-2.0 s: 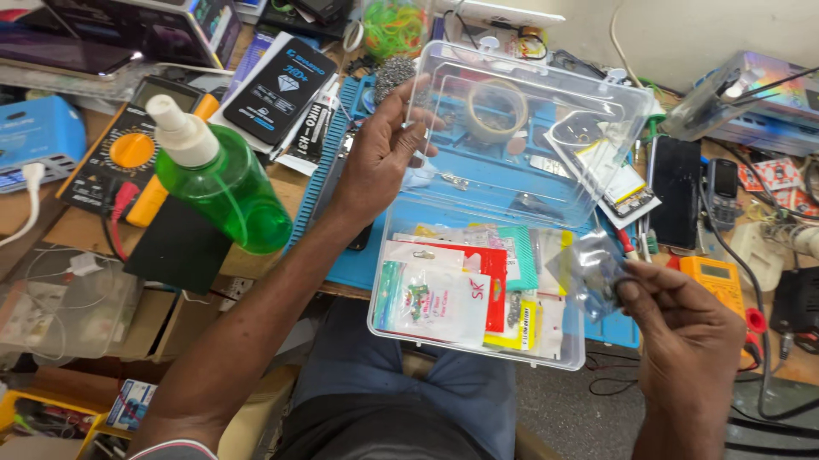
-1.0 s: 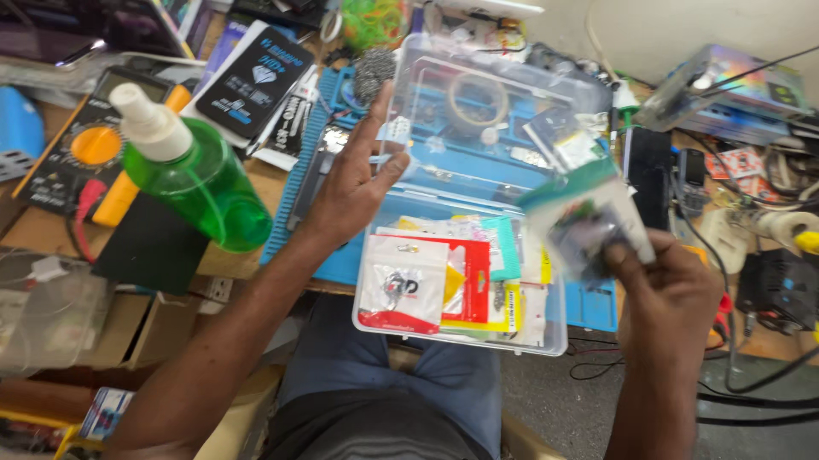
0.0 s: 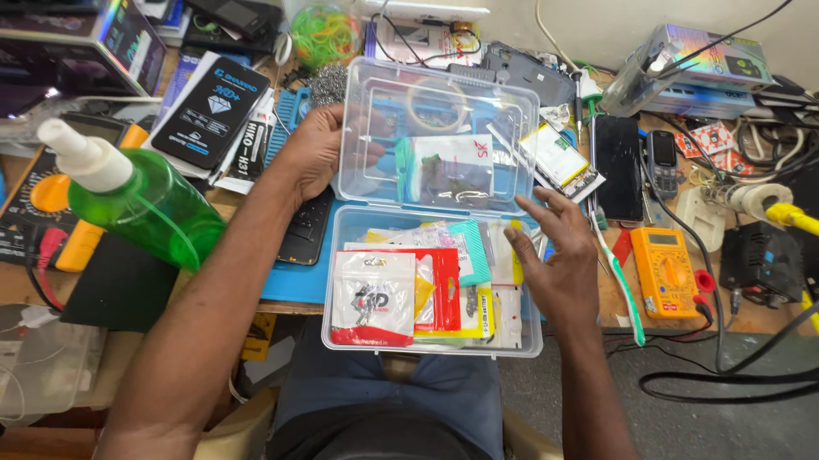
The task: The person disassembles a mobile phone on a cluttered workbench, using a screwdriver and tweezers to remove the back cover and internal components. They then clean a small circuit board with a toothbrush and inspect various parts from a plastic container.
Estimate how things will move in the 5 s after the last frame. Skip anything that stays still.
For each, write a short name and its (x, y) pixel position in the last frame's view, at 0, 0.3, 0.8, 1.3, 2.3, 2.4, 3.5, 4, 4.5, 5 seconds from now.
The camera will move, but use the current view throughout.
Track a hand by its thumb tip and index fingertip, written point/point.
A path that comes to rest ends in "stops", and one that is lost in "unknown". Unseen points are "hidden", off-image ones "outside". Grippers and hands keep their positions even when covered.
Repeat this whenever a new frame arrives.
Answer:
clear plastic container with hinged lid: (435, 211) (445, 218) (448, 216) (469, 244) stops
teal padded envelope with label: (463, 252) (463, 252) (463, 252) (463, 252) (512, 199) (510, 197) (498, 204) (507, 219) (522, 234) (544, 277)
left hand: (374, 127)/(382, 120) (398, 172)/(403, 152) (390, 136)/(391, 131) (399, 139)/(397, 126) (477, 201)/(475, 195) (474, 199)/(471, 194) (471, 221)/(481, 189) (468, 245)/(481, 182) (470, 262)/(507, 214) (494, 320)/(536, 314)
right hand: (507, 231)/(518, 192) (505, 223)/(501, 189) (511, 216)/(508, 187) (491, 266)/(500, 240) (556, 197)/(571, 153) (553, 203)/(565, 163) (527, 237)/(522, 219) (582, 191)/(587, 184) (580, 223)/(562, 211) (541, 316)/(538, 287)

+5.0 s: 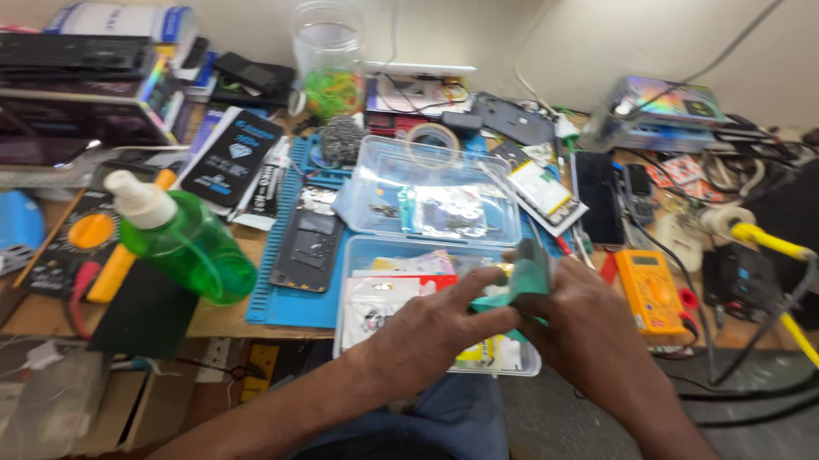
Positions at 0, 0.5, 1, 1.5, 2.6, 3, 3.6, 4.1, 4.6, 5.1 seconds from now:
teal padded envelope with label: (514, 291) (497, 299) (487, 293) (469, 262) (469, 279) (376, 253) (435, 275) (429, 322) (476, 166) (485, 186)
left hand: (473, 332)/(507, 322) (457, 302)/(463, 257) (459, 314)/(458, 287) (449, 288)/(450, 239) (445, 305)/(465, 269) (365, 285)/(374, 243) (405, 302)/(389, 230) (412, 304)/(405, 261) (359, 276)/(343, 238) (383, 303)/(389, 256)
right hand: (518, 329)/(513, 303) (519, 336)/(514, 299) (505, 323)/(505, 295) (523, 259)/(513, 253) (513, 254)/(504, 254) (527, 250)/(518, 246) (481, 262)/(484, 207) (451, 319)/(453, 276) (521, 167)/(522, 143) (442, 293)/(437, 259)

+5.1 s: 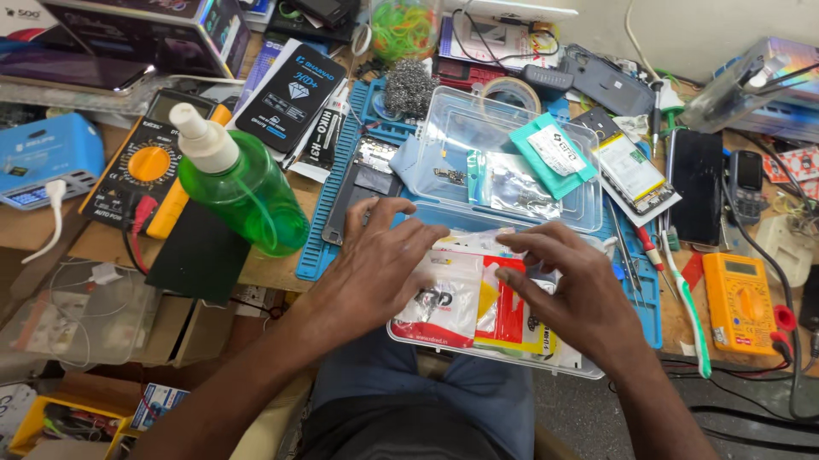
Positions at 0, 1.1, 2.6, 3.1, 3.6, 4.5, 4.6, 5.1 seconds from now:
small yellow parts packet: (488, 296) (492, 246) (622, 293) (595, 244) (571, 202) (561, 149) (558, 155) (562, 162)
left hand: (429, 278)/(444, 227) (482, 243)/(481, 227) unknown
right hand: (499, 277)/(498, 236) (506, 266)/(508, 211) (581, 266)/(595, 245) unknown

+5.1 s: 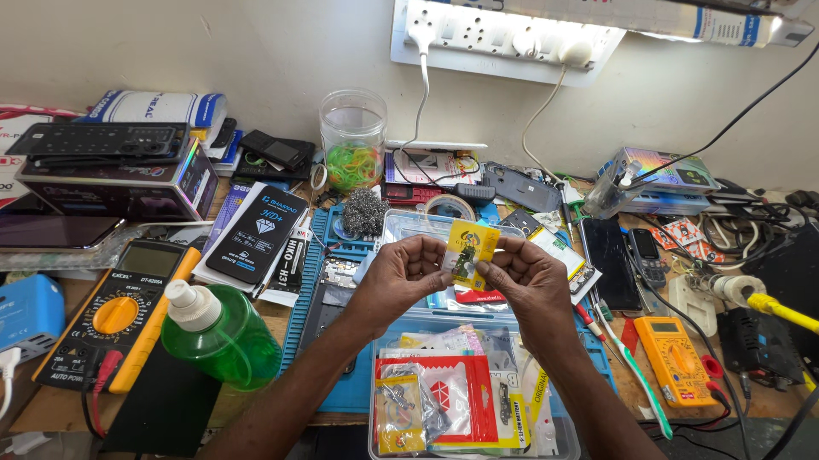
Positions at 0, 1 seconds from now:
right hand: (482, 267)/(485, 243) (471, 282)/(475, 252)

